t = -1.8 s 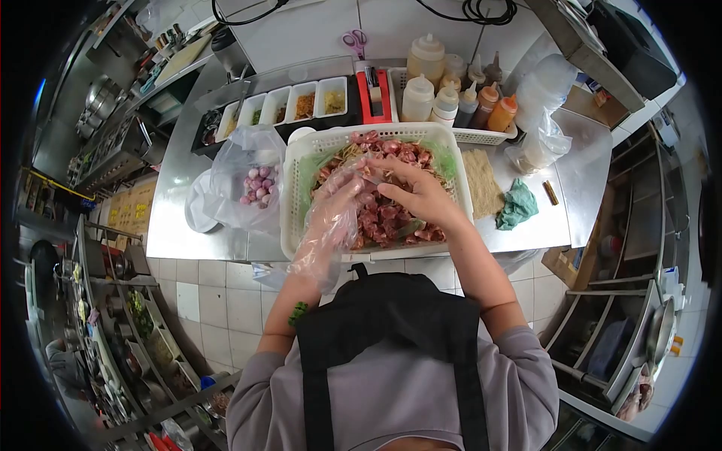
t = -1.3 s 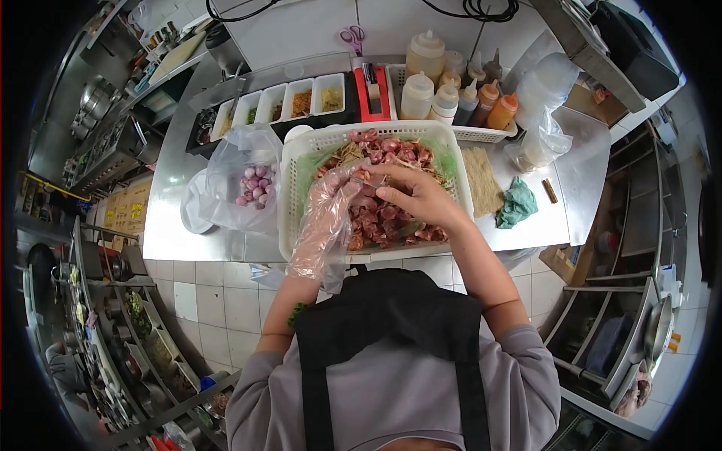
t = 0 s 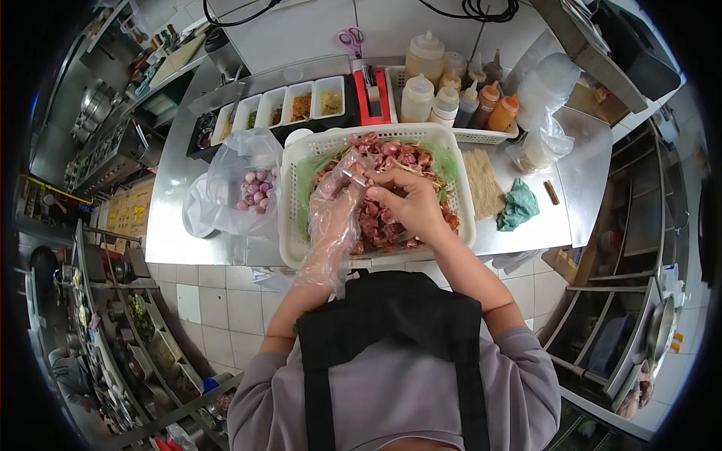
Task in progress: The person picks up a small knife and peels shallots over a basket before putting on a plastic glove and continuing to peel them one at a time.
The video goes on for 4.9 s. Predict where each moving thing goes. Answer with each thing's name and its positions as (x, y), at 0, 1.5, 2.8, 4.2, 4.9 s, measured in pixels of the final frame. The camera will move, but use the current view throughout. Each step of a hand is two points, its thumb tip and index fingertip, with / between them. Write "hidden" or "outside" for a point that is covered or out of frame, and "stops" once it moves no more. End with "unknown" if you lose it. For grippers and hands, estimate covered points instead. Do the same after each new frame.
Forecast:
small knife: (357, 179) (360, 184) (376, 193) (362, 183) (381, 172)
left hand: (361, 178)/(356, 160) (362, 190)/(354, 175) (362, 193)/(354, 174) (367, 191)/(362, 173) (361, 182)/(356, 170)
right hand: (372, 192)/(371, 179) (382, 201)/(368, 179) (391, 205)/(374, 181) (386, 200)/(376, 184) (389, 182)/(382, 167)

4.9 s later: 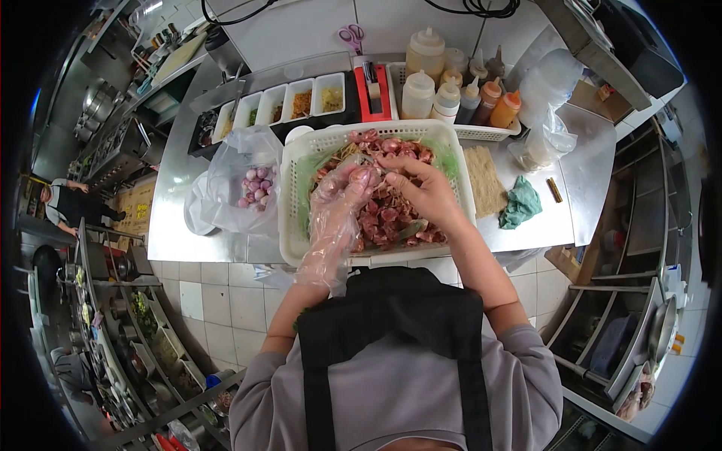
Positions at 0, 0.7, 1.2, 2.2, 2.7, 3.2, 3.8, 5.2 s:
small knife: (380, 169) (385, 190) (388, 194) (380, 182) (379, 187) (382, 192) (379, 171) (393, 158)
left hand: (360, 179)/(355, 167) (363, 190)/(368, 175) (363, 193)/(363, 179) (366, 183)/(361, 166) (372, 199)/(365, 176) (367, 192)/(364, 165) (364, 181)/(351, 155) (352, 177)/(355, 156)
right hand: (388, 180)/(381, 164) (392, 201)/(378, 178) (393, 204)/(380, 187) (391, 197)/(382, 169) (384, 197)/(375, 179) (391, 193)/(381, 169) (387, 180)/(378, 162) (402, 166)/(405, 154)

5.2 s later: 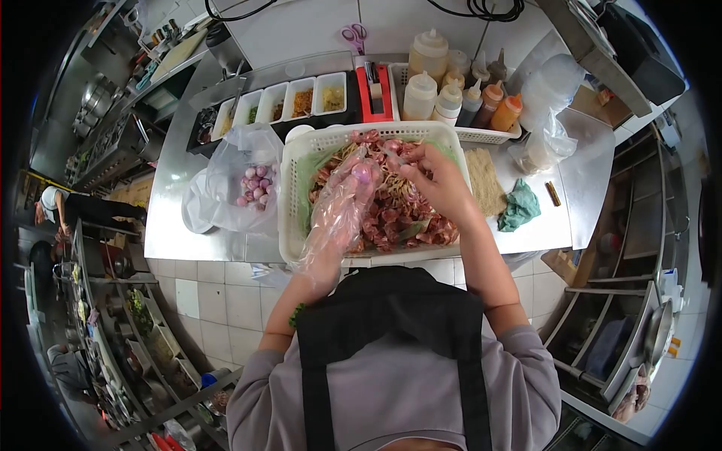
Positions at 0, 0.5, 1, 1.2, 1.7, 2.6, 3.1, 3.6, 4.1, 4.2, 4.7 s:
small knife: (396, 159) (367, 180) (372, 180) (374, 179) (392, 165) (369, 182) (389, 169) (380, 187) (387, 179) (387, 180) (415, 158)
left hand: (354, 177)/(357, 157) (359, 180)/(356, 162) (357, 181)/(354, 165) (361, 180)/(355, 160) (368, 185)/(358, 162) (359, 187)/(351, 168) (365, 189)/(362, 167) (362, 189)/(359, 170) (359, 190)/(357, 171) (355, 189)/(361, 174) (354, 182)/(347, 160)
right hand: (404, 167)/(407, 155) (386, 196)/(373, 168) (382, 194)/(373, 171) (384, 189)/(373, 171) (399, 174)/(386, 158) (383, 197)/(368, 174) (396, 178)/(385, 159) (392, 200)/(377, 177) (396, 189)/(384, 170) (397, 189)/(384, 170) (419, 168)/(413, 149)

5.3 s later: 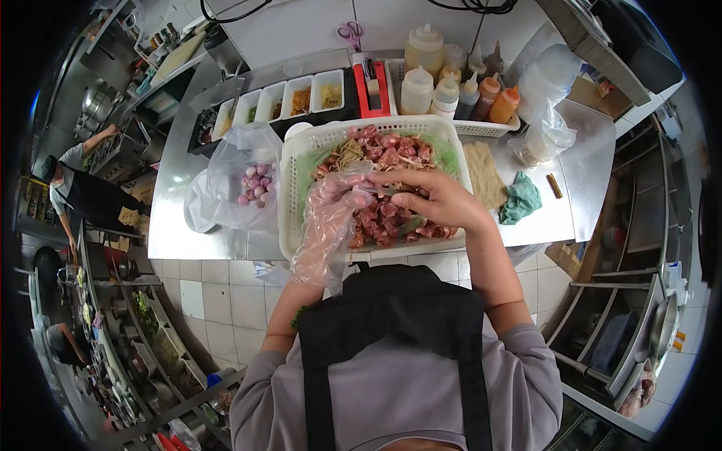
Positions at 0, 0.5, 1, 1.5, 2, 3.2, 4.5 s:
small knife: (386, 191) (378, 188) (383, 174) (370, 178) (384, 166) (377, 166) (421, 172)
purple shallot: (363, 188) (361, 186) (354, 176) (356, 178) (361, 177) (360, 174) hidden
left hand: (363, 197)/(359, 181) (366, 194)/(364, 174) (359, 181)/(346, 157) (366, 186)/(335, 152) (368, 180)/(361, 162) (360, 177)/(350, 155) (278, 171)/(267, 155)
right hand: (395, 201)/(377, 179) (390, 198)/(374, 181) (397, 186)/(385, 162) (381, 188)/(369, 170) (393, 176)/(384, 157) (385, 177)/(373, 160) (431, 184)/(436, 173)

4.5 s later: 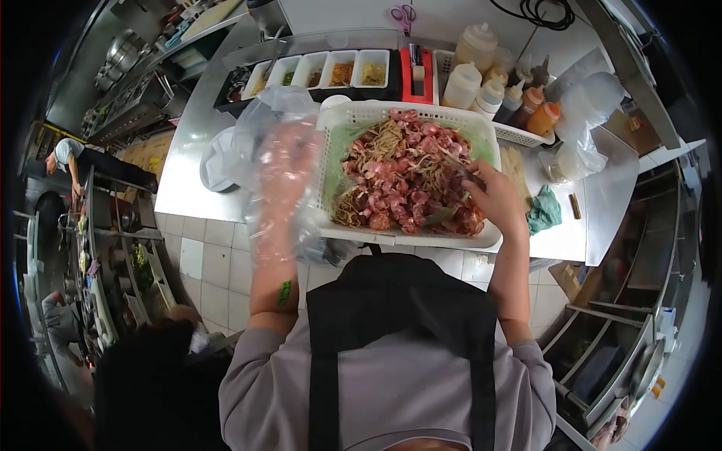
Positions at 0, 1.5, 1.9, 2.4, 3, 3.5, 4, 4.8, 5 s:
small knife: (460, 167) (424, 161) hidden hidden hidden (425, 175) (416, 169) (420, 162) (430, 146)
reddish shallot: hidden (404, 151) (412, 156) (412, 149) (423, 156) (408, 168) stops
left hand: (318, 138)/(308, 119) (395, 149)/(399, 142) (395, 157)/(404, 155) (399, 158)/(415, 149) (408, 158)/(416, 143) (404, 175)/(409, 159) (412, 177)/(417, 165) (417, 174)/(414, 155) (413, 171)/(411, 152)
right hand: (468, 180)/(474, 170) (432, 177)/(429, 147) (425, 174)/(418, 153) (426, 167)/(424, 156) (438, 169)/(431, 149) (431, 186)/(419, 159) (420, 177)/(418, 163) (420, 171)/(424, 166) (435, 162)/(435, 152)

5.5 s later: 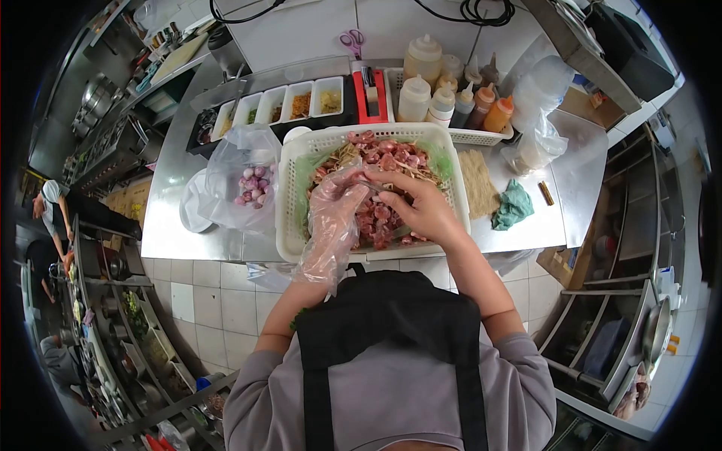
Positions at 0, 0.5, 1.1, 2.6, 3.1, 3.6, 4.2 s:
small knife: (370, 186) (377, 171) (373, 187) hidden hidden (383, 190) (379, 186)
reddish shallot: (360, 180) (364, 184) (362, 181) (356, 192) (372, 181) stops
left hand: (362, 188)/(358, 170) (366, 190)/(361, 172) (357, 186)/(358, 167) (353, 193)/(364, 173) (369, 186)/(371, 170) stops
right hand: (383, 198)/(373, 177) (387, 184)/(377, 173) (386, 196)/(379, 170) (399, 182)/(394, 173) (401, 187)/(395, 166) (394, 201)/(385, 181) (390, 199)/(382, 178)

